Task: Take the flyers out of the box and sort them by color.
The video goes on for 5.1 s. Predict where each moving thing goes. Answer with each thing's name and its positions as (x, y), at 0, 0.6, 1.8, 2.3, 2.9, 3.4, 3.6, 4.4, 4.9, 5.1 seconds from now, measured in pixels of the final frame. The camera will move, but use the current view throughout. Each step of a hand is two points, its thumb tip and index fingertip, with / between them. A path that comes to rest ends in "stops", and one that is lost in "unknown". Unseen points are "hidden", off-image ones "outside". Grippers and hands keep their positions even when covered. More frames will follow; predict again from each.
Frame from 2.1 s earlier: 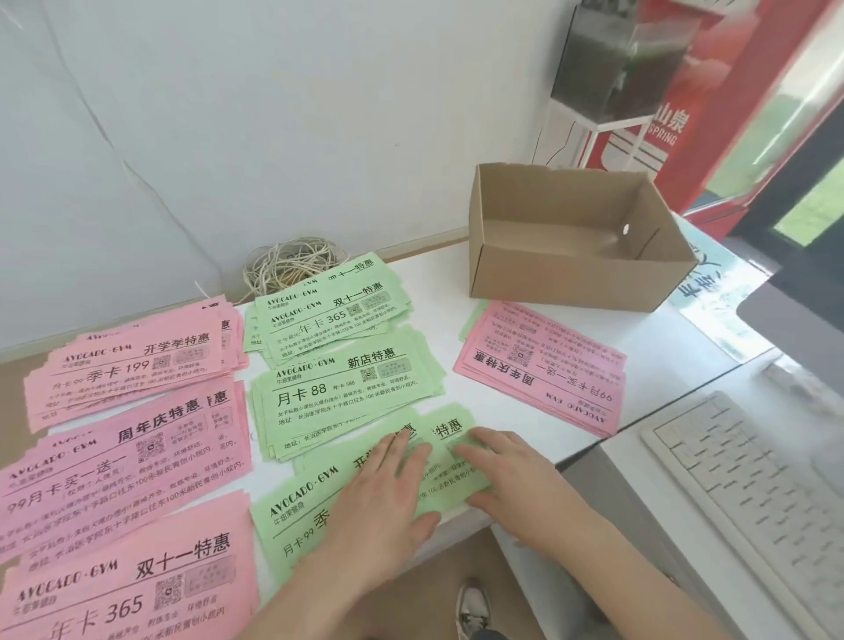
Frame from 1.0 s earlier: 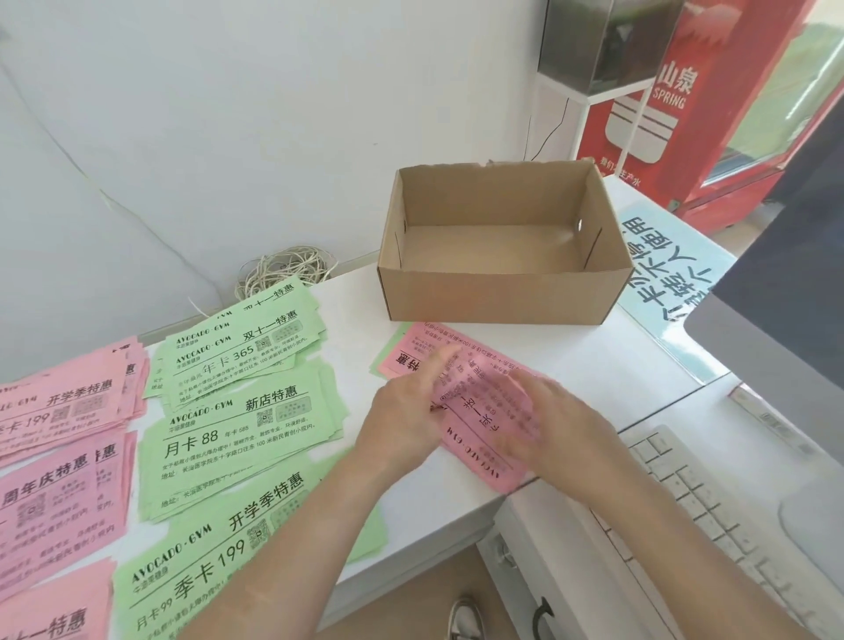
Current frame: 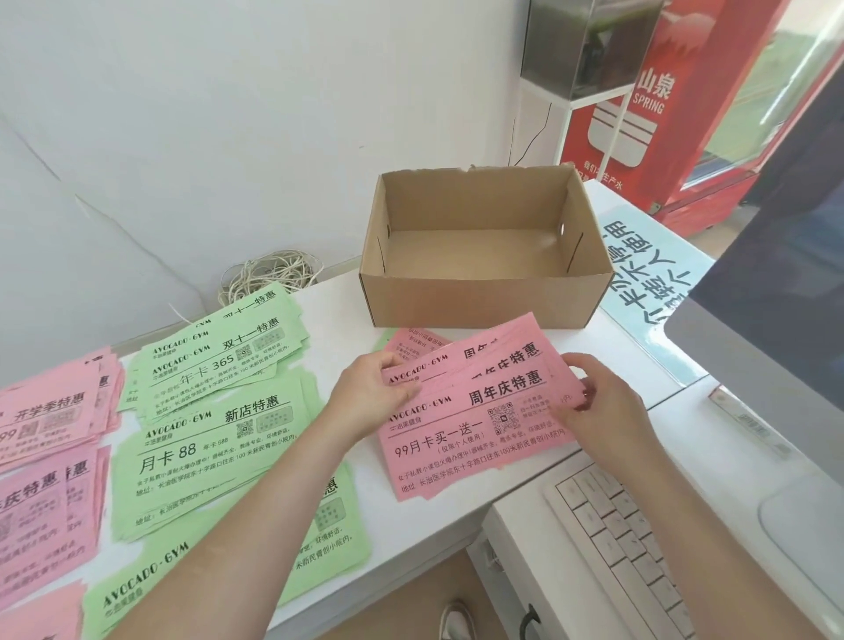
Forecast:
bunch of pink anniversary flyers: (479, 409) (483, 410) (563, 304) (587, 360) (467, 424) (443, 426) (439, 426) (324, 406) (187, 435) (113, 434)
single pink anniversary flyer: (415, 343) (415, 343) (458, 391) (465, 386) (340, 347) (438, 417) (435, 417) hidden hidden hidden
single pink 365 flyer: hidden hidden hidden hidden hidden hidden hidden (92, 367) outside outside
left hand: (420, 389)/(415, 378) (430, 409)/(422, 379) (490, 440)/(474, 407) (446, 389)/(474, 378) (307, 363)/(326, 315) (374, 426)/(358, 393) (381, 420)/(365, 396) (3, 418)/outside outside outside
right hand: (557, 410)/(551, 367) (574, 408)/(561, 401) (623, 353)/(620, 333) (655, 395)/(643, 379) (531, 388)/(524, 397) (520, 377)/(505, 389) (494, 391)/(494, 390) (381, 400)/(367, 373) (216, 444)/(193, 417) (156, 467)/(117, 451)

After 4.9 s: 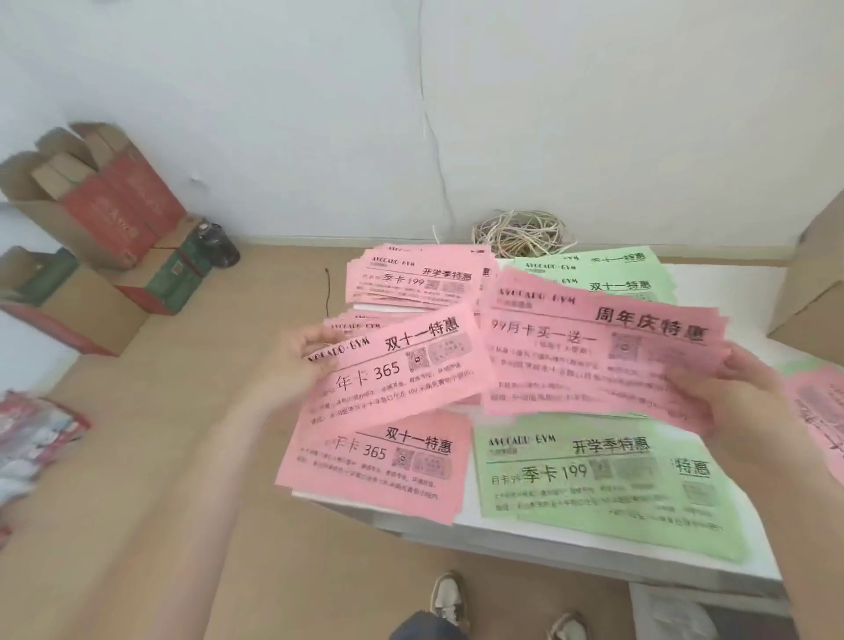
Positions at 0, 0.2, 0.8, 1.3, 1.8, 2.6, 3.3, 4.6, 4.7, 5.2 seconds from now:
bunch of pink anniversary flyers: (600, 354) (547, 323) (417, 363) (388, 339) (399, 354) (419, 345) stops
single pink 365 flyer: (393, 369) (376, 442) (394, 445) stops
pair of pink 365 flyers: (820, 409) (820, 409) (820, 409) (820, 409) (820, 409) (820, 409) (813, 455) (828, 461) (835, 471) outside
left hand: (335, 357)/(350, 338) (335, 398)/(351, 393) (355, 358)/(360, 343) (335, 334)/(337, 317) (386, 367)/(393, 347) (561, 375)/(581, 371) (786, 507)/(796, 472) (819, 442)/(822, 439) (828, 444)/(832, 452) outside
right hand: (665, 379)/(657, 346) (601, 370)/(608, 344) (485, 387)/(478, 368) (462, 343)/(455, 329) (438, 364)/(438, 346) (749, 469)/(754, 398) outside outside outside outside

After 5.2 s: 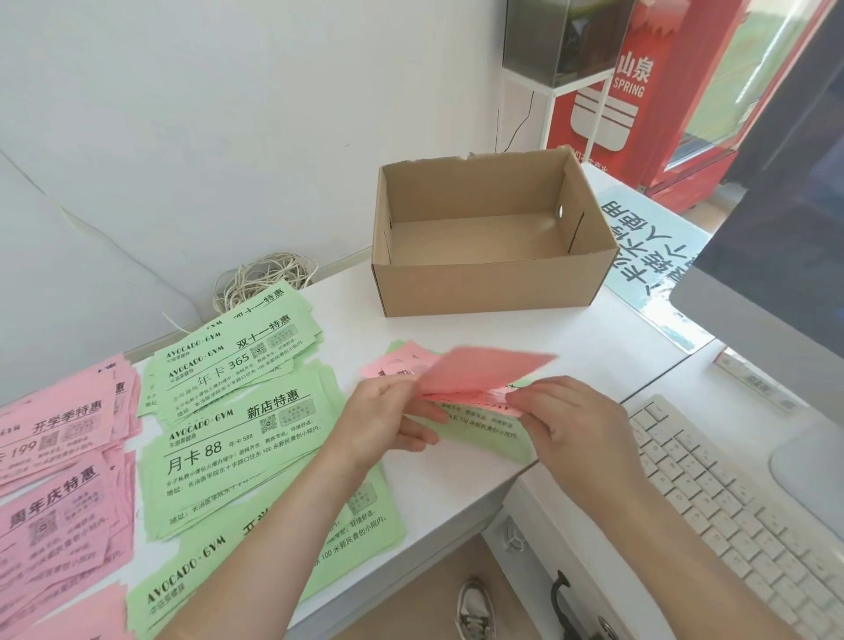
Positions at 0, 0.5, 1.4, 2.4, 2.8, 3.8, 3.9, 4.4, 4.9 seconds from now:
pair of pink 365 flyers: (468, 377) (424, 443) (366, 417) (36, 603) outside outside outside outside outside
left hand: (415, 381)/(444, 387) (392, 411)/(393, 380) (307, 402)/(308, 403) outside outside outside outside outside (295, 599)/(290, 521)
right hand: (518, 402)/(509, 402) (525, 349)/(543, 309) (458, 380)/(476, 391) (75, 555)/(74, 569) (17, 601)/outside outside/(90, 620) outside/(90, 608) outside/(211, 598) (372, 486)/(387, 399)

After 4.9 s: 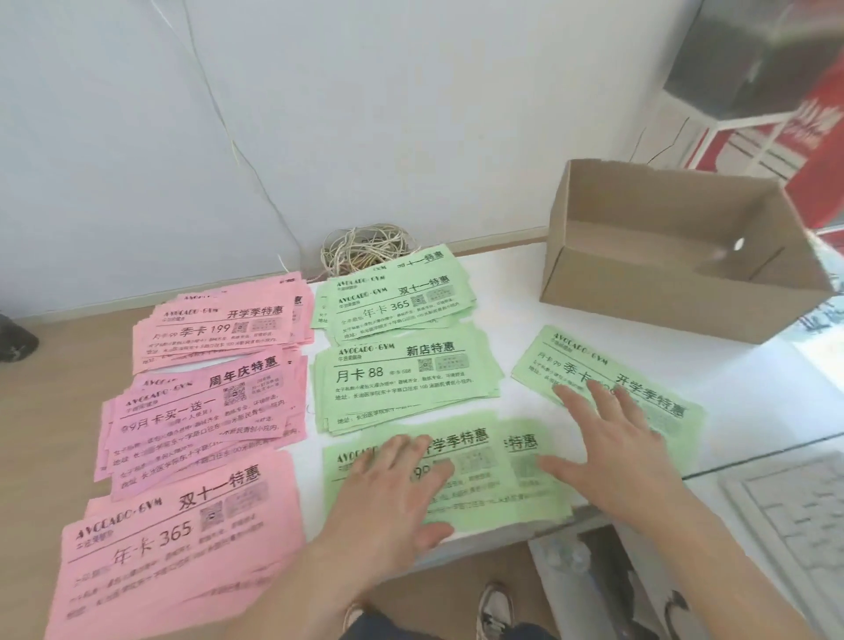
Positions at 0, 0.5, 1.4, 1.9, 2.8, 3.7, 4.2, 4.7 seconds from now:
small bunch of green 199 flyers: (609, 392) (604, 395) (626, 397) (625, 395) (631, 406) (634, 386) (641, 358) (574, 346)
left hand: (450, 521)/(449, 455) (606, 426)/(593, 368) (607, 426)/(602, 397) (576, 356)/(556, 375) (594, 396)/(583, 399) (590, 400)/(577, 371) (570, 354)/(586, 348) (418, 414)/(428, 398)
right hand: (536, 447)/(561, 374) (628, 441)/(651, 375) (713, 394)/(720, 369) (707, 409)/(710, 379) (708, 367)/(702, 358) (702, 372)/(692, 370) (716, 370)/(717, 348) (667, 366)/(672, 355)

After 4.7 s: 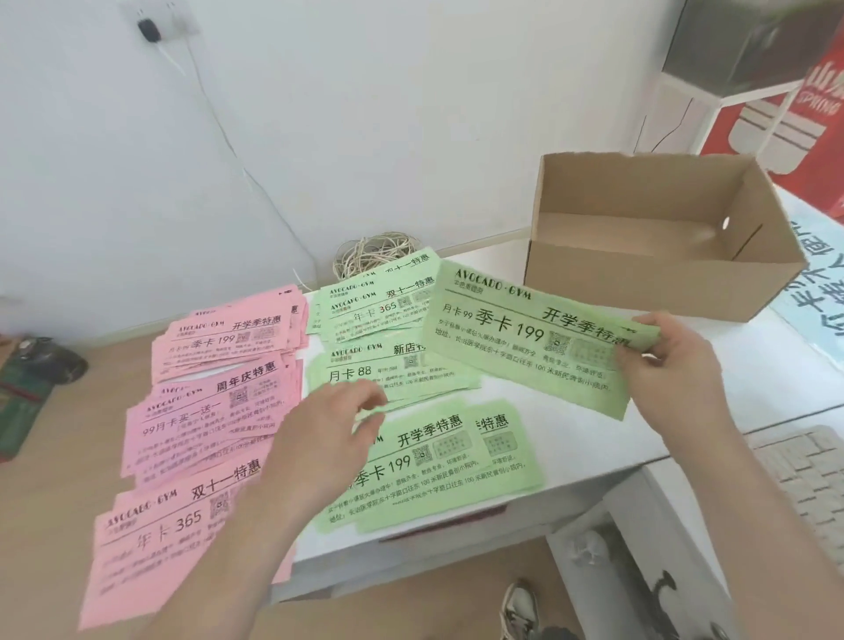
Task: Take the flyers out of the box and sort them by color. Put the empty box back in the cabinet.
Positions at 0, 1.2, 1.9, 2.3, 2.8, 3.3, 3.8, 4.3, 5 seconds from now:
open cardboard box: (659, 235) (659, 235) (641, 245) (615, 296) (627, 244) (609, 444) outside outside (382, 612)
small bunch of green 199 flyers: (534, 334) (412, 461) hidden hidden hidden hidden hidden hidden hidden
left hand: (381, 404)/(392, 389) (394, 513)/(380, 442) (554, 282)/(548, 243) (529, 257)/(512, 240) (545, 304)/(533, 226) (452, 468)/(463, 392) outside outside outside/(355, 638)
right hand: (620, 347)/(616, 336) (488, 510)/(465, 421) (675, 303)/(646, 289) (742, 305)/(763, 253) (733, 331)/(804, 278) outside unknown

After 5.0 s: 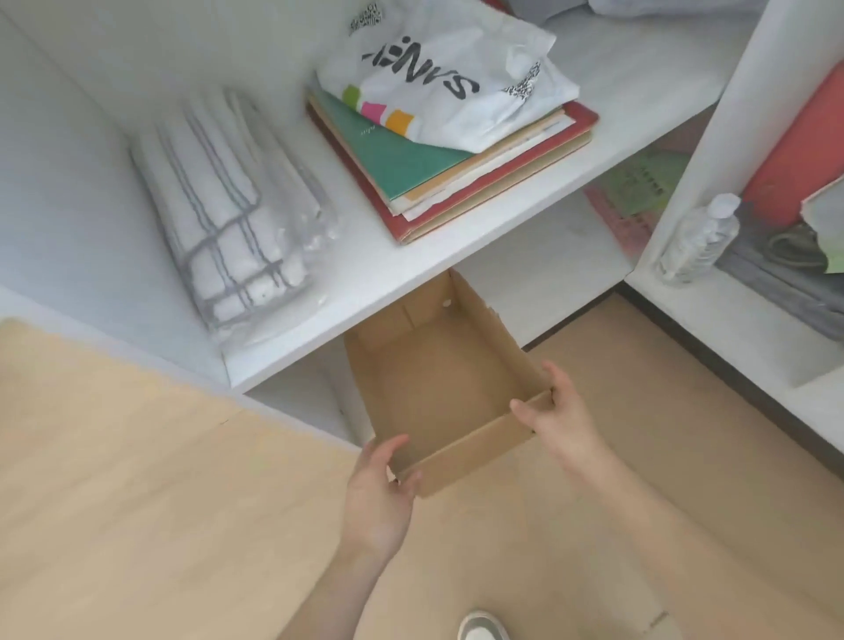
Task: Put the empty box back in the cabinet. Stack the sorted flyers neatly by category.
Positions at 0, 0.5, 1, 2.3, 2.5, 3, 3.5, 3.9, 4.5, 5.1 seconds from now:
open cardboard box: (442, 380) (411, 355) (412, 320) (412, 320) (412, 320) hidden hidden hidden hidden hidden
stack of green 199 flyers: (459, 4) (459, 4) (459, 4) (459, 4) (459, 4) (494, 2) (536, 41) outside outside outside
left hand: (417, 472)/(410, 439) (425, 427)/(436, 409) (448, 403)/(457, 358) unknown
right hand: (507, 400)/(538, 357) (489, 378)/(491, 355) (476, 364)/(494, 329) unknown

